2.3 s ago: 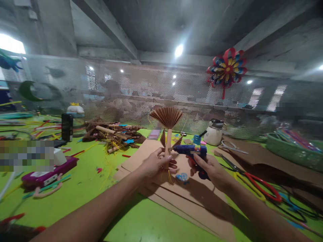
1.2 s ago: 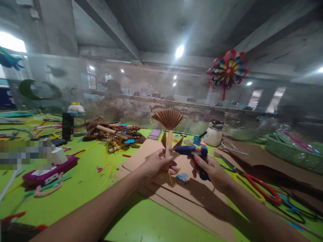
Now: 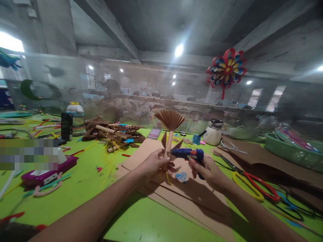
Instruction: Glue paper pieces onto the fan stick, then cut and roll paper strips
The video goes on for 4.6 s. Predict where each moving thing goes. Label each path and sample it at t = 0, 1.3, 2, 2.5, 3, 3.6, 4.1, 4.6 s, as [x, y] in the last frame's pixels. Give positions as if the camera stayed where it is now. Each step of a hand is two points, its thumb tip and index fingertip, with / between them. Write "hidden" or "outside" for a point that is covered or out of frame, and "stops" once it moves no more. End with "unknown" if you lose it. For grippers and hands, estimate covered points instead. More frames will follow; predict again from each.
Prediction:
brown pleated paper fan on a stick: [171, 134] [174, 136] [157, 140] [159, 140] [163, 138] stops
blue hot glue gun: [192, 156] [196, 155] [204, 145] [189, 147] [191, 152] stops
blue-patterned paper cutout: [181, 177] [181, 177] [181, 177] [181, 177] [181, 177] [181, 177] [181, 177] [188, 182]
left hand: [173, 159]/[170, 156] [175, 159]/[173, 157] [165, 157]/[164, 156] [167, 157]/[164, 155] [169, 158]/[166, 156] stops
right hand: [190, 160]/[193, 169] [195, 159]/[197, 167] [202, 148]/[201, 154] [192, 152]/[191, 150] [197, 160]/[199, 163] [198, 173]/[208, 184] [200, 176]/[201, 181] [195, 180]/[198, 184]

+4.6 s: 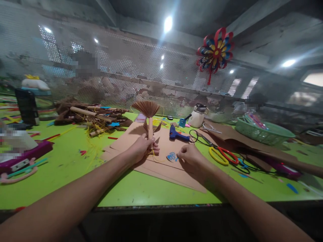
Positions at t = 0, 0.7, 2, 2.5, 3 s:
brown pleated paper fan on a stick: [150, 122] [152, 121] [156, 120] stops
blue-patterned paper cutout: [172, 157] [166, 138] [154, 133] [155, 131] [156, 130]
left hand: [156, 139]/[153, 137] [156, 141]/[155, 139] [162, 143]/[162, 136] [160, 138]/[162, 137] [160, 136]/[163, 135]
right hand: [178, 156]/[180, 159] [171, 140]/[172, 140] [158, 136]/[159, 138] stops

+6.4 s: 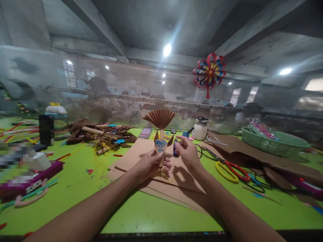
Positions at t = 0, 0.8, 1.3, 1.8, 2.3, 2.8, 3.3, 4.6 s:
brown pleated paper fan on a stick: [162, 134] [160, 131] [160, 129] [162, 135] [166, 137] [166, 138] stops
blue hot glue gun: [176, 149] [176, 149] [177, 150] [186, 145] [185, 145] [184, 145] stops
blue-patterned paper cutout: [160, 145] [156, 138] [155, 138] [157, 143] [161, 144] stops
left hand: [164, 154]/[165, 153] [159, 146]/[162, 147] [157, 146]/[160, 147] [158, 149]/[161, 150] [160, 150]/[165, 155] stops
right hand: [175, 142]/[175, 138] [180, 141]/[180, 144] [184, 157]/[180, 153] [186, 149]/[182, 157] [186, 150]/[183, 158] [184, 150]/[183, 160] [184, 150]/[186, 162] [183, 152]/[182, 162]

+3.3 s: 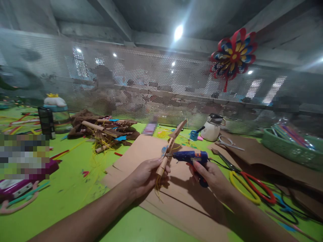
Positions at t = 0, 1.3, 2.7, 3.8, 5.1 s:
blue hot glue gun: [195, 159] [193, 161] [198, 162] [192, 172] [192, 172]
left hand: [164, 159]/[168, 166] [163, 159]/[169, 165] [161, 157]/[166, 161] [164, 159]/[169, 160] [167, 162]/[172, 160]
right hand: [193, 162]/[194, 175] [192, 163]/[189, 174] [196, 163]/[191, 170] [191, 153]/[188, 151] [175, 167]/[170, 166]

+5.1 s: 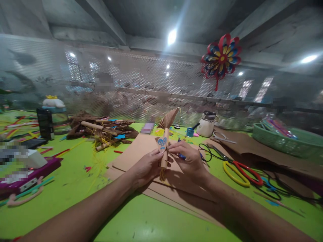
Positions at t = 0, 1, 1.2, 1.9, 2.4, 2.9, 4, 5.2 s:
brown pleated paper fan on a stick: [167, 133] [164, 132] [165, 132] [164, 132] [156, 129] [157, 127] [157, 123] [156, 128]
blue hot glue gun: [184, 155] [184, 155] [184, 155] [184, 155] [184, 155] [184, 155] [182, 154] [173, 154]
blue-patterned paper cutout: [161, 143] [161, 144] [161, 144] [160, 143] [156, 140] [158, 140] [157, 136] hidden
left hand: [165, 153]/[170, 151] [165, 153]/[169, 148] [165, 152]/[170, 147] [165, 153]/[169, 147] [162, 148]/[163, 148] [163, 151]/[160, 151] [157, 146]/[152, 148] [161, 149]/[151, 149]
right hand: [172, 155]/[168, 154] [170, 163]/[164, 157] [172, 162]/[165, 155] [173, 160]/[165, 154] [187, 149]/[177, 142] [194, 151]/[188, 151] [189, 157]/[186, 152] [175, 156]/[177, 159]

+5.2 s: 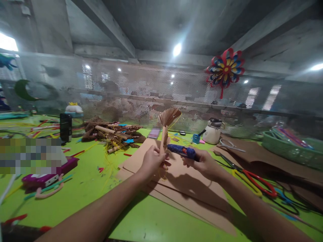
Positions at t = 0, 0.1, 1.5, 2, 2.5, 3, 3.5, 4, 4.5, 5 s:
blue hot glue gun: [185, 153] [184, 152] [183, 150] [182, 150] [183, 150] [183, 149] [183, 149] [183, 149] [190, 144] [185, 152]
right hand: [184, 159]/[186, 162] [184, 158]/[186, 162] [184, 155]/[187, 162] [184, 156]/[188, 163] [183, 156]/[186, 163] [183, 155]/[184, 161] [183, 155]/[185, 162] [182, 156]/[184, 161] [188, 149]/[188, 155] [187, 157]/[184, 151]

